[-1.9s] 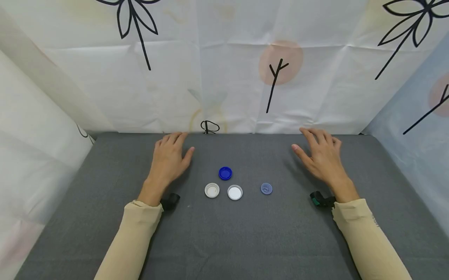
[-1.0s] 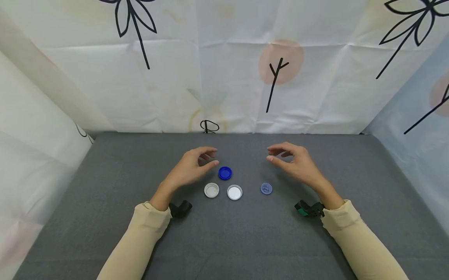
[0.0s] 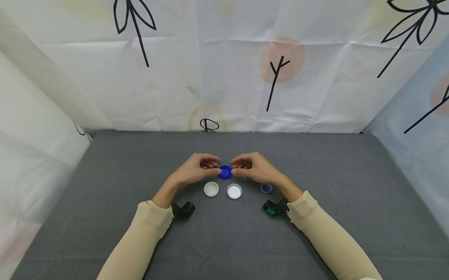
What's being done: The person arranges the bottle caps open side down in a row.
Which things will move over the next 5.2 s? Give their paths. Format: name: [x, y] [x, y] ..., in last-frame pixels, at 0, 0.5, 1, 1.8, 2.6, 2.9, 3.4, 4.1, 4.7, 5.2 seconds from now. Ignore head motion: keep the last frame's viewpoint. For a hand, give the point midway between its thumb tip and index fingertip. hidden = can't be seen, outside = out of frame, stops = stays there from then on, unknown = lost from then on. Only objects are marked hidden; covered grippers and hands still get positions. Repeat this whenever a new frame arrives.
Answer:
dark blue bottle cap: [225, 172] [225, 172] [225, 172] [226, 168] [230, 162] [229, 161] [230, 160] stops
left hand: [219, 166] [221, 172] [221, 174] [224, 169] [226, 164] [226, 163] [225, 163] [225, 160] stops
right hand: [230, 169] [230, 171] [228, 173] [230, 169] [232, 164] [231, 163] [232, 162] [231, 162] [235, 157] [236, 157]

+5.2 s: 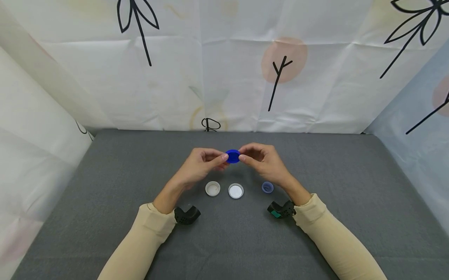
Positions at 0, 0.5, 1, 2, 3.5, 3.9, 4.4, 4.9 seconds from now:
dark blue bottle cap: [233, 156] [232, 157] [231, 157] [222, 161] [211, 160] stops
left hand: [227, 158] [227, 158] [227, 159] [218, 162] [207, 161] [206, 159] [207, 179] [208, 190]
right hand: [238, 156] [237, 157] [234, 160] [222, 163] [211, 160] [214, 159] [216, 177] [215, 190]

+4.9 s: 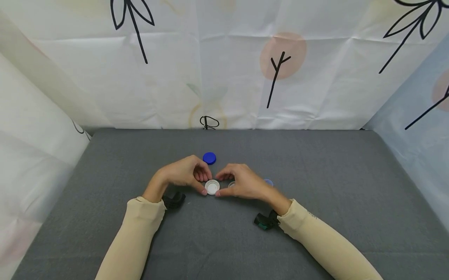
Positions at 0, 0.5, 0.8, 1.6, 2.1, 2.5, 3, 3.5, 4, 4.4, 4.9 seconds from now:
off-white bottle cap: [212, 187] [212, 186] [215, 180] [227, 161] [229, 158] [225, 162] [224, 158] [228, 158] [229, 157] [230, 155] [231, 153]
left hand: [207, 188] [208, 188] [210, 183] [223, 164] [223, 160] [223, 157] stops
right hand: [214, 188] [213, 189] [216, 182] [227, 164] [229, 161] [230, 159] [230, 159] [233, 160] [235, 158] [235, 156] [236, 153]

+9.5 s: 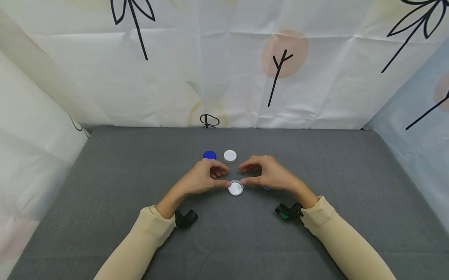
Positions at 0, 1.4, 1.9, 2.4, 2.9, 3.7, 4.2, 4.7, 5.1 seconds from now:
white bottle cap with translucent rim: [236, 188] [236, 188] [236, 182] [236, 172] [237, 169] [236, 166] stops
left hand: [229, 179] [231, 189] [232, 184] [231, 176] [231, 171] [228, 167] [228, 166] stops
right hand: [239, 178] [237, 190] [237, 186] [236, 175] [239, 171] [239, 167] stops

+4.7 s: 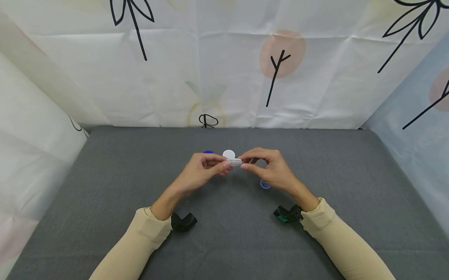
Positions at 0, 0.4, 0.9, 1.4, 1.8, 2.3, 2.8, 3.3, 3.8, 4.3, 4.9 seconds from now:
white bottle cap with translucent rim: [234, 163] [234, 164] [237, 167] [238, 166] [244, 158] [252, 153] [251, 155] stops
left hand: [228, 165] [230, 166] [235, 170] [235, 169] [243, 161] [251, 155] [248, 159] [247, 157] [258, 174] [259, 182] [260, 185]
right hand: [241, 164] [239, 166] [238, 170] [240, 168] [246, 160] [253, 155] [251, 158] [255, 157] [267, 171] [268, 183] [268, 185]

